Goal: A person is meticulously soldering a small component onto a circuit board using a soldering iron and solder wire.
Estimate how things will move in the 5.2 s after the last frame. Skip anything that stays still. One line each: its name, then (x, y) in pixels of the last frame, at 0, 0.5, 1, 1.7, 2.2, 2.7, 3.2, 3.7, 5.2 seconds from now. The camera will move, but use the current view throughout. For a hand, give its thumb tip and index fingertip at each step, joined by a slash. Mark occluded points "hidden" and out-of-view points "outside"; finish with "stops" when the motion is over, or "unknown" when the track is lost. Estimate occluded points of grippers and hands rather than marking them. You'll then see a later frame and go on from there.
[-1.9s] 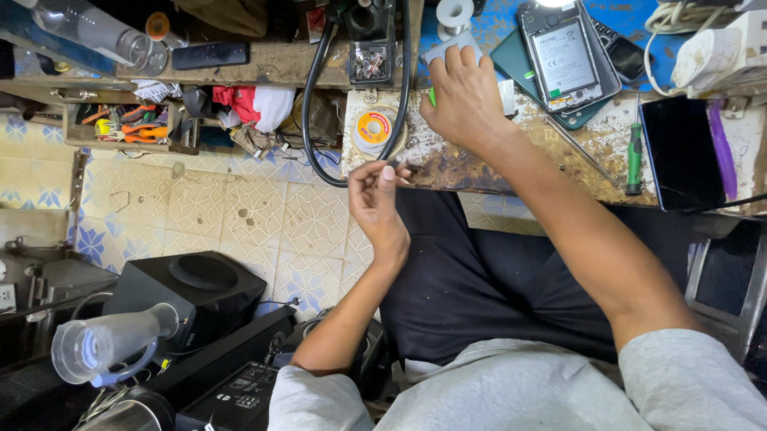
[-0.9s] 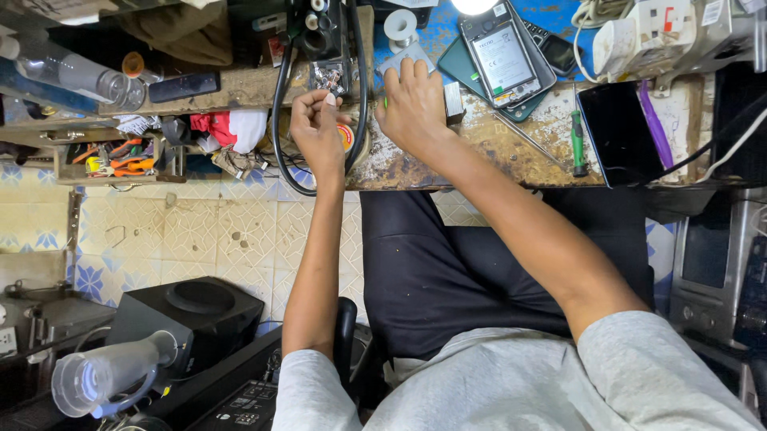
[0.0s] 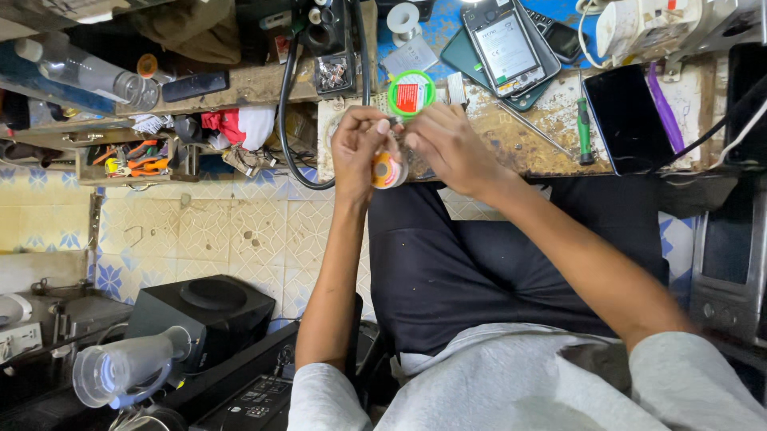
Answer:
small black and silver component: (397, 127) (479, 140) (433, 125) (437, 219) (444, 224) (445, 228) (451, 223) (470, 205) (448, 193)
orange-labelled solder wire spool: (385, 169) (435, 165) stops
soldering iron: hidden hidden hidden hidden hidden hidden (632, 245) (601, 217) (592, 202)
left hand: (384, 124)/(383, 115) (469, 138)/(474, 127) (427, 130)/(425, 122) (427, 224)/(428, 221) (437, 235)/(439, 221) (437, 236)/(442, 227) (444, 231)/(446, 226) (464, 213)/(466, 208) (440, 195)/(442, 190)
right hand: (409, 137)/(404, 135) (458, 190)/(449, 185) (453, 197)/(447, 191) (625, 47)/(617, 39) unknown

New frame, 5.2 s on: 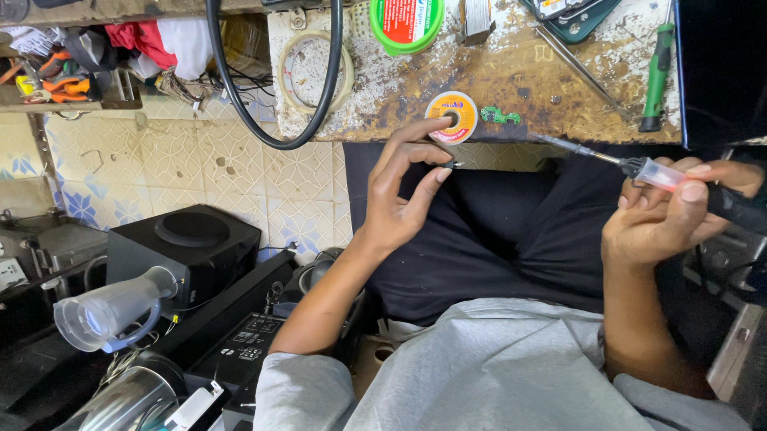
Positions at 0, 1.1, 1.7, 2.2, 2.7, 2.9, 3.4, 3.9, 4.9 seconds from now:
small black and silver component: (455, 165) (473, 169) stops
soldering iron: (651, 172) (608, 187) (589, 189) (585, 189) (584, 189) (585, 189) (584, 191) stops
left hand: (444, 169)/(446, 160) (466, 182)/(469, 181) stops
right hand: (693, 183)/(698, 180) (643, 190)/(653, 182) (613, 193)/(624, 182) (611, 196)/(623, 182) (608, 195)/(622, 182) (608, 196)/(622, 182) (607, 196)/(622, 184) (609, 197)/(621, 183) (599, 201)/(612, 186)

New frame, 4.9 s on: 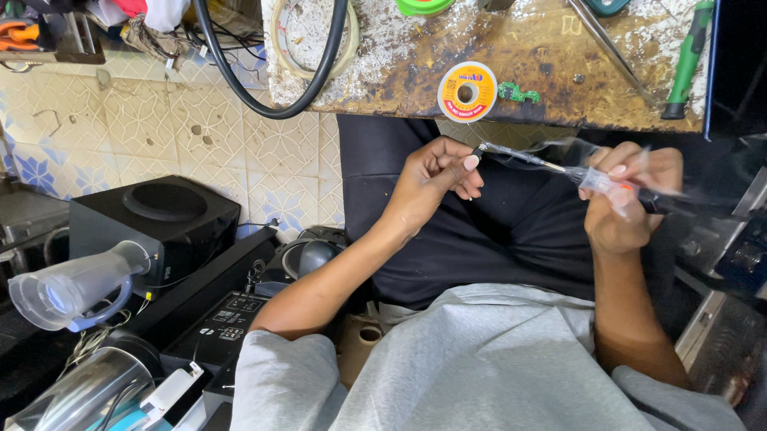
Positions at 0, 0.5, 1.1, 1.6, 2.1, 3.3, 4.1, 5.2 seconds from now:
soldering iron: (593, 178) (595, 180) (590, 180) (617, 176) (628, 163) (611, 162) stops
right hand: (615, 189)/(628, 174) (617, 193)/(631, 175) (610, 194)/(623, 176) (640, 188)/(644, 180) (644, 180)/(651, 158) (635, 161)/(639, 157) (633, 166)/(639, 157) (633, 167)/(639, 158)

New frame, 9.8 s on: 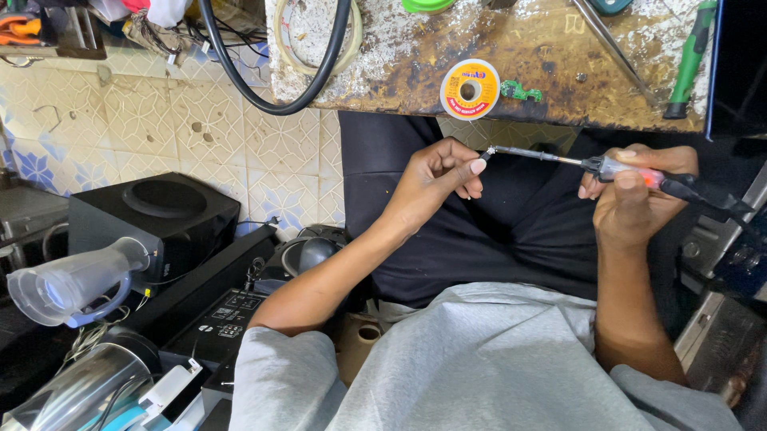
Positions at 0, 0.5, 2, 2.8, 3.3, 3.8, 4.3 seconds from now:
small black and silver component: (489, 153) (490, 153) (493, 183) stops
left hand: (480, 164)/(478, 167) (482, 165)/(479, 168) (485, 190)/(476, 192) stops

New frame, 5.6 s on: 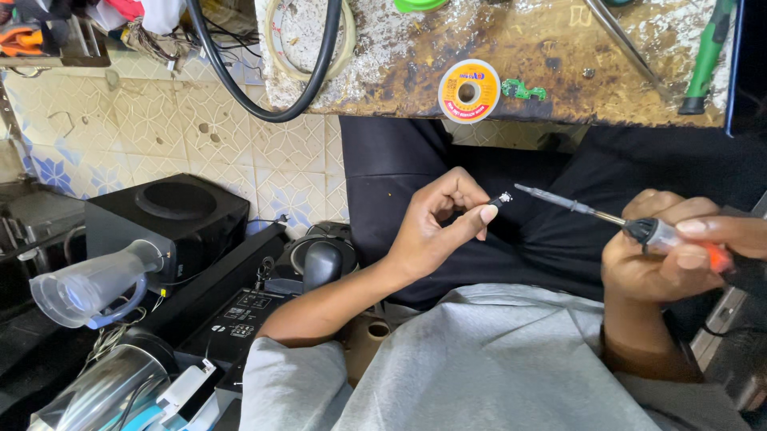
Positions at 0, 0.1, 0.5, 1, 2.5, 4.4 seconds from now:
small black and silver component: (502, 199) (497, 195) (490, 189) (489, 185) (489, 183) (495, 147)
soldering iron: (656, 235) (648, 238) (624, 239) (622, 237) (628, 227) hidden
left hand: (492, 209)/(479, 214) (489, 206)/(476, 211) (482, 199)/(472, 203) (482, 196)/(470, 202) (482, 194)/(471, 198) (484, 166)/(484, 156)
right hand: (695, 244)/(685, 236) (684, 249)/(680, 238) (648, 256)/(669, 234) (643, 256)/(661, 235) (652, 238)/(664, 219) unknown

